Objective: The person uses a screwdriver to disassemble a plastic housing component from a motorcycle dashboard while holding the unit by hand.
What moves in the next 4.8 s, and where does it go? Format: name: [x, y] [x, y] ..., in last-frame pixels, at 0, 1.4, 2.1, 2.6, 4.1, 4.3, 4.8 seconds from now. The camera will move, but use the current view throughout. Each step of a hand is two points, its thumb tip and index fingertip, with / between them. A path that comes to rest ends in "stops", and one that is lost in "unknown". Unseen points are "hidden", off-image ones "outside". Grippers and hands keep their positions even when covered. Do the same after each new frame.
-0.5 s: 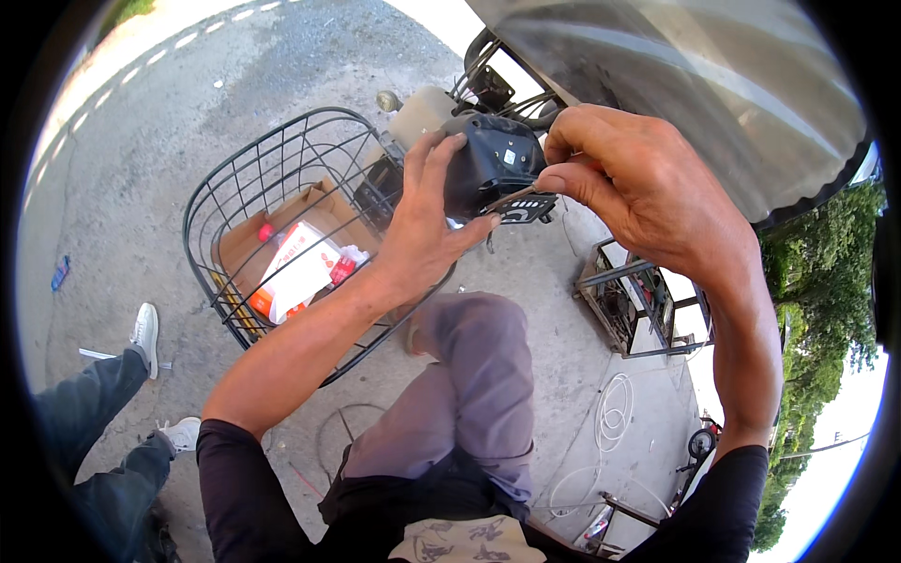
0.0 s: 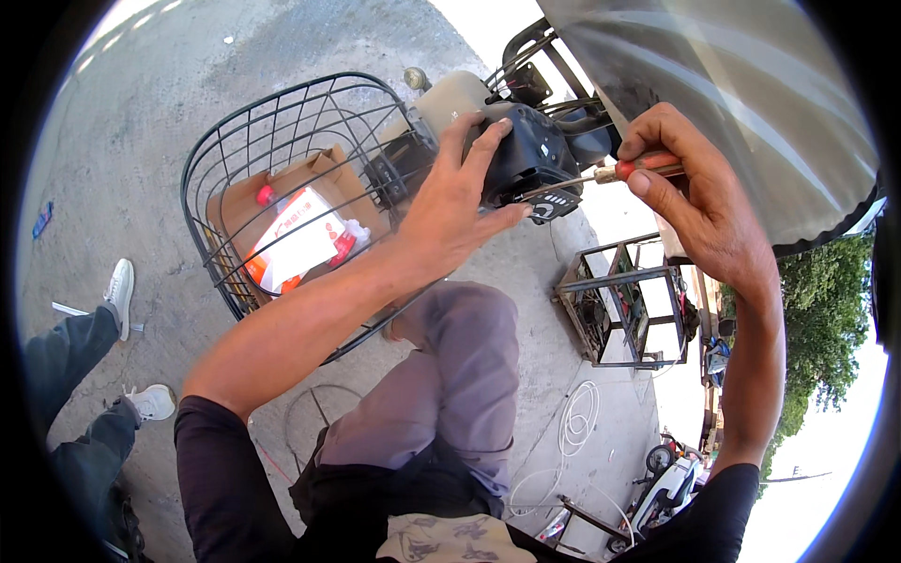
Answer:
red-handled screwdriver: [608, 173] [620, 189] [621, 180] [619, 187] [600, 284] [558, 321] [582, 388]
left hand: [525, 215]/[509, 121] [525, 215]/[503, 165] [520, 209]/[521, 179] [524, 214]/[526, 195] [483, 140]/[494, 130] [470, 152]/[475, 152] [464, 154]/[463, 127]
right hand: [633, 175]/[633, 156] [653, 200]/[649, 186] [656, 191]/[647, 173] [661, 208]/[652, 184] [639, 287]/[643, 276] [585, 339]/[574, 337] [581, 401]/[567, 381]

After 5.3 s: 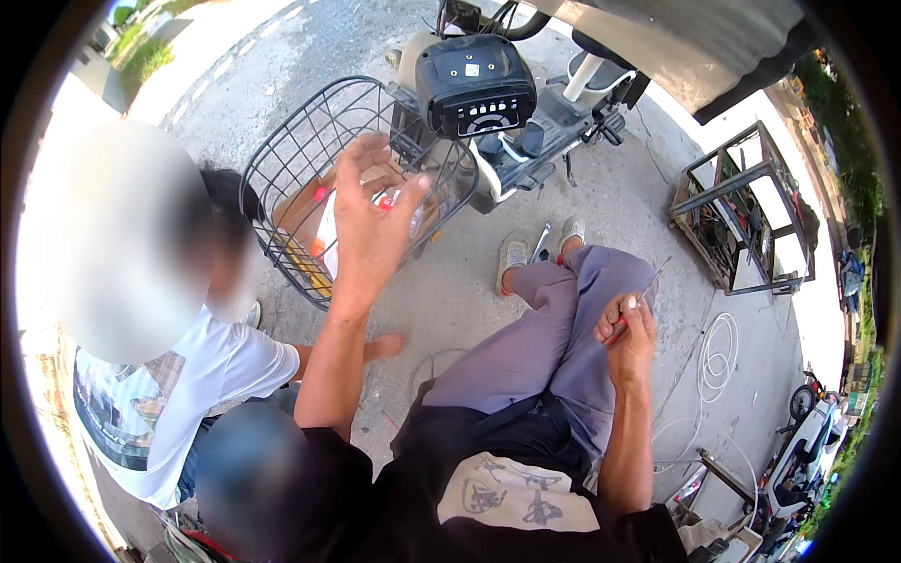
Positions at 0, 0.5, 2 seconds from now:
red-handled screwdriver: [624, 315] [564, 119] [555, 127]
left hand: [427, 184]/[384, 143] [478, 145]/[417, 72] [471, 154]/[418, 86]
right hand: [631, 296]/[622, 305] [518, 146]/[560, 97] [511, 149]/[567, 97]

